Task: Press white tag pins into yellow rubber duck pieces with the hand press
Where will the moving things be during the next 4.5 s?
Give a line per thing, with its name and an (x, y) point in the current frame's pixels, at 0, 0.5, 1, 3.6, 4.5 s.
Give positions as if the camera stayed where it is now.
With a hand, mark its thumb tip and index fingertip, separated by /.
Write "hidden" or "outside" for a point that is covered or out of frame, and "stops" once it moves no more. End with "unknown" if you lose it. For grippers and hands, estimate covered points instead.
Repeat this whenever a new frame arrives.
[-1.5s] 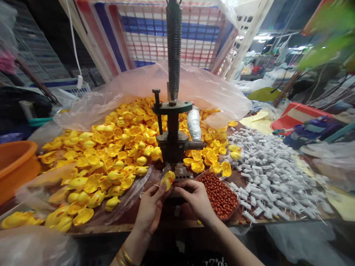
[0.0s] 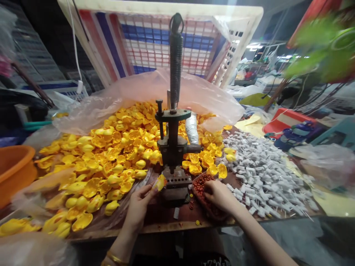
white pin piece: hidden hidden hidden (239, 171) (183, 200)
right hand: (208, 192)/(207, 194) (170, 190)/(171, 193) (168, 192)/(170, 195) (240, 169)/(237, 171) (188, 200)/(186, 193)

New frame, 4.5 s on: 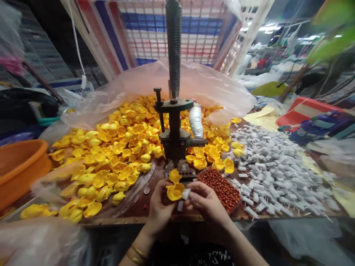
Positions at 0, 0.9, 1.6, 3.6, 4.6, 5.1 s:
yellow duck shell: (175, 187) (165, 182) (169, 179) hidden hidden hidden
white pin piece: (186, 194) (166, 187) hidden hidden hidden hidden
white pin piece: hidden hidden hidden hidden (185, 185) (173, 197)
left hand: (178, 198)/(173, 186) (171, 192)/(170, 183) (169, 183)/(166, 182) unknown
right hand: (190, 194)/(189, 187) (202, 182)/(199, 185) (180, 187)/(178, 185) (245, 148)/(242, 150) (186, 189)/(184, 180) (177, 197)/(171, 197)

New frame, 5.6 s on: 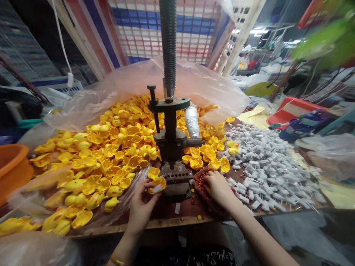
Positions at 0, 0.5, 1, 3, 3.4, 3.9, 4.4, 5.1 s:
yellow duck shell: (156, 181) (166, 180) (165, 181) hidden hidden hidden hidden hidden
yellow duck shell: hidden hidden hidden hidden (116, 184) (148, 185) (153, 185) (168, 193)
white pin piece: hidden hidden hidden hidden hidden (228, 175) (222, 173) (203, 183)
left hand: (160, 191)/(155, 186) (163, 186)/(163, 181) (162, 187)/(162, 185) (131, 183)/(128, 174) (126, 182)/(119, 174) (149, 193)/(154, 188) (155, 191)/(149, 179) (168, 196)/(164, 181)
right hand: (208, 181)/(207, 186) (179, 188)/(182, 193) (173, 191)/(172, 193) (238, 161)/(239, 165) (234, 165)/(233, 164) (230, 160)/(227, 157) (227, 174)/(225, 172) (181, 187)/(176, 185)

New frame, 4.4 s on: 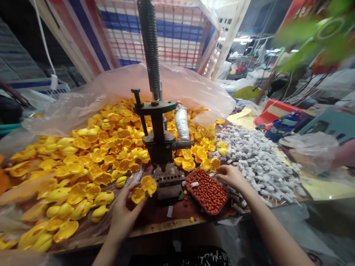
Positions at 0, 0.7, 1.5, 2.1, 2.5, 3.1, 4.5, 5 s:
foil-wrapped press lever: (181, 121) (181, 121) (181, 121) (181, 121) (181, 121) (181, 121) (180, 125) (188, 109)
yellow duck shell: (144, 190) (158, 197) (152, 200) (150, 189) (148, 185) (152, 186) (162, 174) (158, 173)
white pin piece: (214, 174) (194, 185) (156, 206) (149, 195) hidden hidden (160, 175) (158, 174)
left hand: (146, 196)/(140, 185) (158, 201)/(155, 185) (144, 195)/(144, 178) (156, 198)/(151, 194) (146, 192)/(146, 185) (151, 193)/(152, 187) (161, 178)/(166, 176) (162, 174)/(164, 172)
right hand: (218, 175)/(216, 173) (172, 191)/(166, 189) (162, 206)/(156, 202) (200, 177)/(197, 182) (203, 177)/(198, 180) (160, 192)/(159, 190) (184, 111)/(180, 119) (190, 89)/(186, 97)

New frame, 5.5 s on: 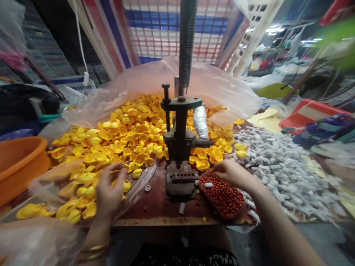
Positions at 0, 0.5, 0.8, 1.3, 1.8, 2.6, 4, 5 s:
yellow duck shell: hidden (142, 174) (173, 189) (179, 191) (182, 181) (171, 174) (178, 169) hidden
white pin piece: (208, 185) (206, 175) (187, 179) (186, 183) (185, 187) hidden (177, 171) hidden
left hand: (122, 171)/(123, 166) (133, 167)/(138, 166) (166, 180)/(168, 178) (175, 185)/(178, 184) (186, 199)/(175, 170) (170, 178)/(169, 174) (176, 174)/(180, 173) (141, 171)/(138, 163)
right hand: (215, 174)/(215, 178) (208, 176)/(209, 178) (189, 184)/(184, 176) (186, 188)/(192, 188) (180, 187)/(186, 181) (183, 185)/(181, 187) (203, 106)/(199, 114) (248, 180)/(243, 181)

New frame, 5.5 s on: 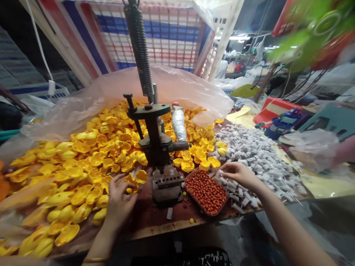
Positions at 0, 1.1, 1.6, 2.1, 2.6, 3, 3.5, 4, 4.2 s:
foil-wrapped press lever: (178, 123) (178, 123) (178, 123) (178, 123) (178, 123) (179, 125) (181, 115) (179, 124) (179, 124)
yellow duck shell: (136, 180) (155, 191) (146, 189) (154, 187) (154, 179) (163, 176) (160, 176) hidden hidden
white pin piece: (219, 173) hidden (144, 196) (148, 189) (152, 183) (160, 178) (156, 176) hidden hidden
left hand: (137, 190)/(136, 189) (152, 205)/(152, 188) (153, 195)/(149, 183) (152, 192)/(153, 186) (157, 186)/(158, 180) (161, 180)/(164, 176) (162, 176)/(163, 176) (110, 184)/(104, 178) (112, 185)/(112, 180)
right hand: (219, 175)/(219, 175) (153, 211)/(145, 204) (199, 185)/(198, 189) (160, 196)/(159, 199) (161, 188)/(162, 189) (182, 112)/(179, 122) (177, 94)/(174, 104) (227, 178)/(228, 182) (226, 176)/(225, 177)

